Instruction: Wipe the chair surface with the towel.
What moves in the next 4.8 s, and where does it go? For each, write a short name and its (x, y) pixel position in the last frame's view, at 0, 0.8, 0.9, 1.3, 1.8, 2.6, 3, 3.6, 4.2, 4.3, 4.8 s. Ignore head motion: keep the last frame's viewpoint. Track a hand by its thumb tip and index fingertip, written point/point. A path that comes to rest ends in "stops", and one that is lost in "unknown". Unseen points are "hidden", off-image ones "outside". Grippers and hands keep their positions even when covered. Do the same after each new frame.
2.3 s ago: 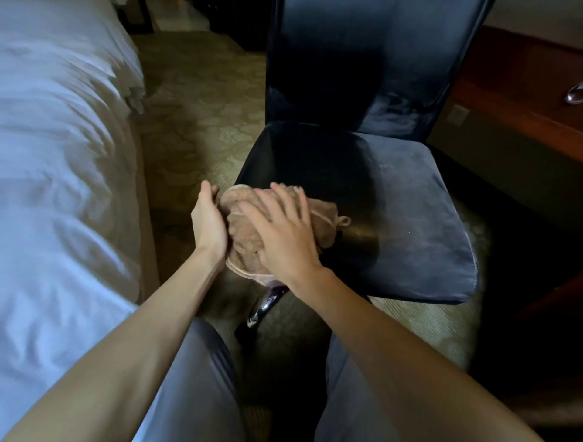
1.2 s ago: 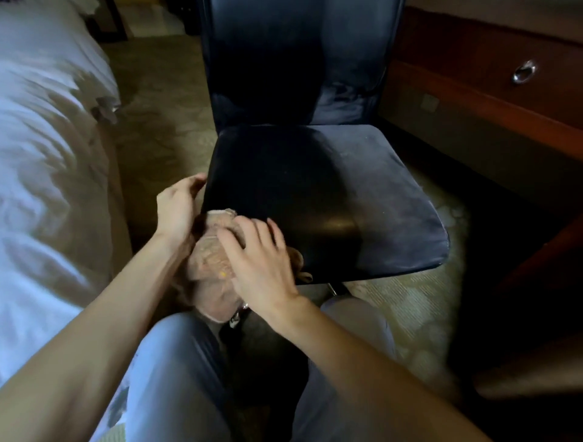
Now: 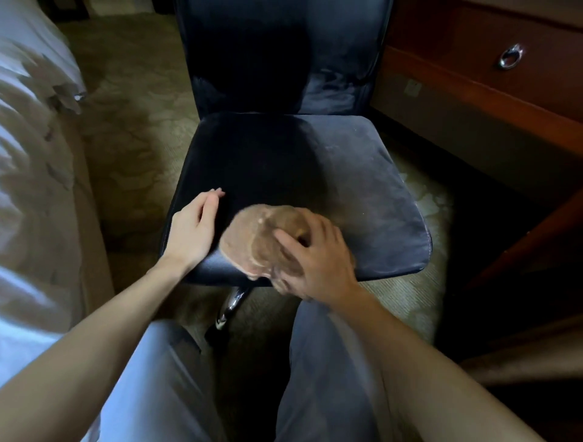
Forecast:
brown towel: (273, 244) (348, 265) (313, 260) (364, 269) (312, 302) (299, 296) (251, 289) (242, 282) (362, 232) (400, 214) (349, 230)
black leather swivel chair: (293, 169) (295, 172) (297, 174) (294, 173) (293, 177) (295, 177) (289, 172) (296, 174) (305, 178) stops
left hand: (213, 195)/(223, 191) (223, 192)/(214, 179) (236, 198)/(229, 186) (258, 211)/(254, 194) (259, 212)/(256, 199) (220, 203)/(212, 189) (203, 218)/(192, 198) (199, 223)/(179, 214) (194, 223)/(173, 223) (192, 223)/(172, 227) (196, 226)/(175, 230)
right hand: (276, 268)/(278, 230) (356, 286)/(355, 256) (315, 282)/(309, 255) (369, 279)/(373, 252) (314, 324)/(282, 307) (299, 317)/(277, 289) (238, 313)/(229, 285) (236, 295)/(223, 279) (364, 253)/(375, 217) (398, 241)/(424, 201) (336, 251)/(372, 225)

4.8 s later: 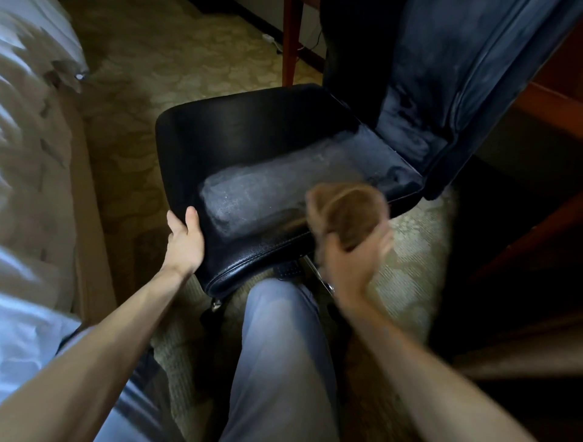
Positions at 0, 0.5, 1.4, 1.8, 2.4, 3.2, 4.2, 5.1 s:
brown towel: (346, 217) (413, 191) (215, 293) (226, 273) (242, 136) (202, 198) (190, 230) (184, 192)
black leather swivel chair: (299, 162) (302, 165) (295, 163) (291, 157) (284, 162) (271, 161) (282, 163) (282, 163)
left hand: (189, 207)/(169, 211) (188, 205)/(170, 207) (190, 207)/(168, 209) (189, 211)/(168, 210) (191, 211)/(168, 208) (190, 227)/(169, 208) (119, 206)/(184, 218) (169, 237)/(188, 232)
right hand: (332, 238)/(371, 212) (412, 195)/(447, 178) (204, 321)/(244, 271) (219, 307)/(246, 258) (258, 159)/(260, 92) (205, 220)/(191, 189) (194, 229)/(169, 201) (192, 200)/(175, 178)

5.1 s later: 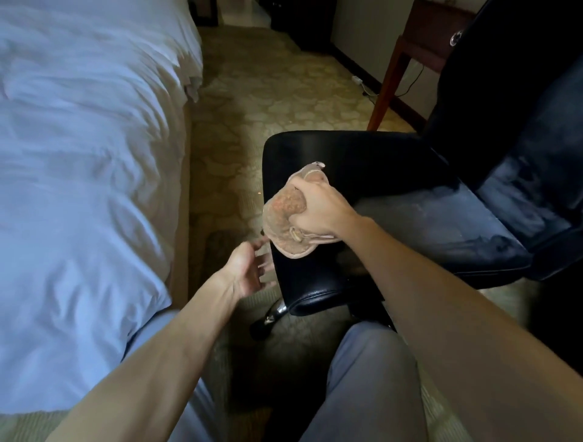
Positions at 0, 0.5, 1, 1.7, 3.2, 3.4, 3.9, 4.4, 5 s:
brown towel: (293, 211) (324, 270) (302, 203) (331, 179) (287, 229) (297, 219) (362, 180) (295, 227) (395, 179)
black leather swivel chair: (401, 210) (401, 209) (400, 203) (384, 206) (380, 209) (381, 209) (374, 209) (378, 211) (377, 214)
left hand: (261, 246)/(276, 245) (276, 249)/(289, 272) (257, 218)/(259, 231) (275, 237)/(274, 246) (259, 196)/(259, 184) (264, 198)/(258, 184) (259, 197)/(256, 184) stops
right hand: (298, 221)/(288, 198) (330, 260)/(317, 250) (307, 218)/(301, 190) (337, 181)/(347, 155) (284, 247)/(287, 222) (298, 229)/(300, 203) (333, 187)/(349, 162) (288, 244)/(295, 223) (375, 174)/(397, 155)

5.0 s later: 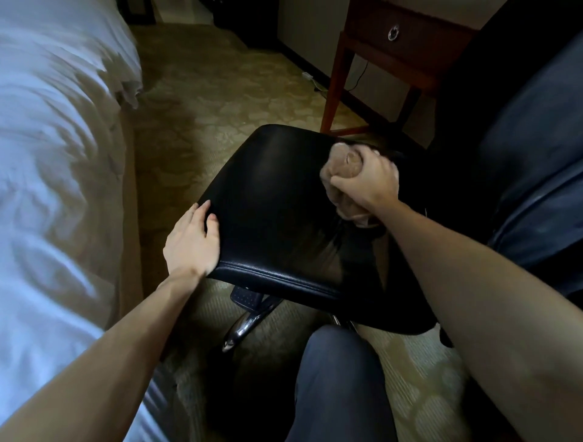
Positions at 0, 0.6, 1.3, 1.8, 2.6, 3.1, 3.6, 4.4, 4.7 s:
brown towel: (348, 180) (290, 273) (281, 210) (315, 198) (399, 177) (359, 221) (348, 245) (391, 233) (404, 274)
left hand: (208, 213)/(206, 200) (208, 215)/(205, 202) (210, 221)/(208, 207) (225, 200)/(224, 197) (306, 220)/(298, 215) (307, 227)/(296, 211) (299, 225)/(292, 207) (306, 231)/(297, 216) (305, 232)/(297, 218)
right hand: (328, 177)/(348, 155) (285, 275)/(284, 262) (266, 226)/(271, 207) (303, 197)/(317, 175) (354, 180)/(386, 162) (341, 206)/(353, 204) (356, 216)/(358, 218) (376, 225)/(399, 203) (383, 273)/(400, 250)

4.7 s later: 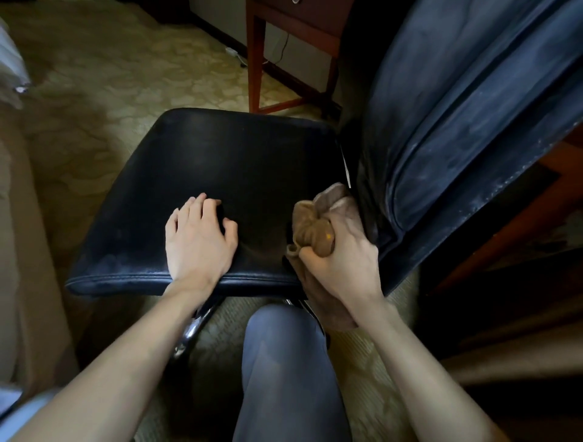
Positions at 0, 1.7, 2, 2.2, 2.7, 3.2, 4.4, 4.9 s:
brown towel: (323, 244) (187, 272) (120, 289) (190, 179) (77, 347) (122, 336) (285, 169) (291, 210)
black leather swivel chair: (251, 196) (271, 197) (265, 198) (258, 201) (258, 201) (258, 201) (255, 194) (261, 194)
left hand: (222, 220)/(213, 206) (122, 247)/(133, 253) (102, 284)/(119, 283) (58, 258)/(117, 277) (7, 279)/(83, 284) (44, 237)/(74, 235) (270, 277)/(241, 209) (230, 302)/(220, 219)
right hand: (302, 248)/(318, 221) (175, 294)/(199, 252) (109, 296)/(126, 249) (171, 206)/(197, 168) (45, 355)/(48, 304) (104, 392)/(89, 373) (286, 166)/(296, 141) (298, 227)/(299, 186)

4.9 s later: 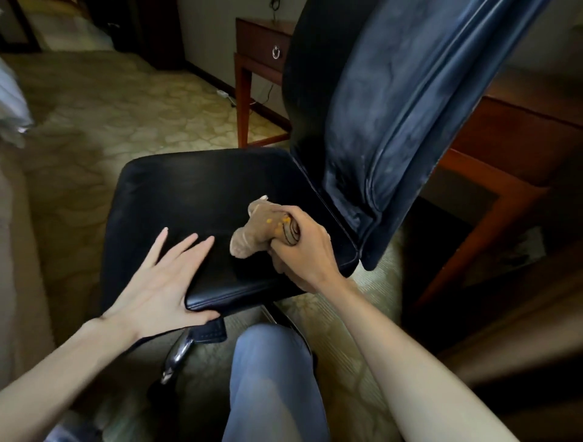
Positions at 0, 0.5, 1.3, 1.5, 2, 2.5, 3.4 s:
brown towel: (269, 230) (275, 247) (284, 246) (291, 249) (280, 170) (314, 177) (339, 260)
black leather swivel chair: (246, 219) (232, 216) (232, 216) (232, 216) (243, 220) (234, 211) (232, 221)
left hand: (216, 314)/(207, 239) (295, 218)/(278, 203) (299, 237)/(293, 226) (298, 232)/(295, 230) (282, 150)/(278, 140) (328, 165)/(300, 153) (348, 254)/(347, 241)
right hand: (275, 244)/(274, 209) (273, 257)/(284, 218) (285, 265)/(299, 237) (300, 264)/(305, 237) (365, 255)/(389, 257) (381, 237)/(396, 228) (375, 242)/(393, 234)

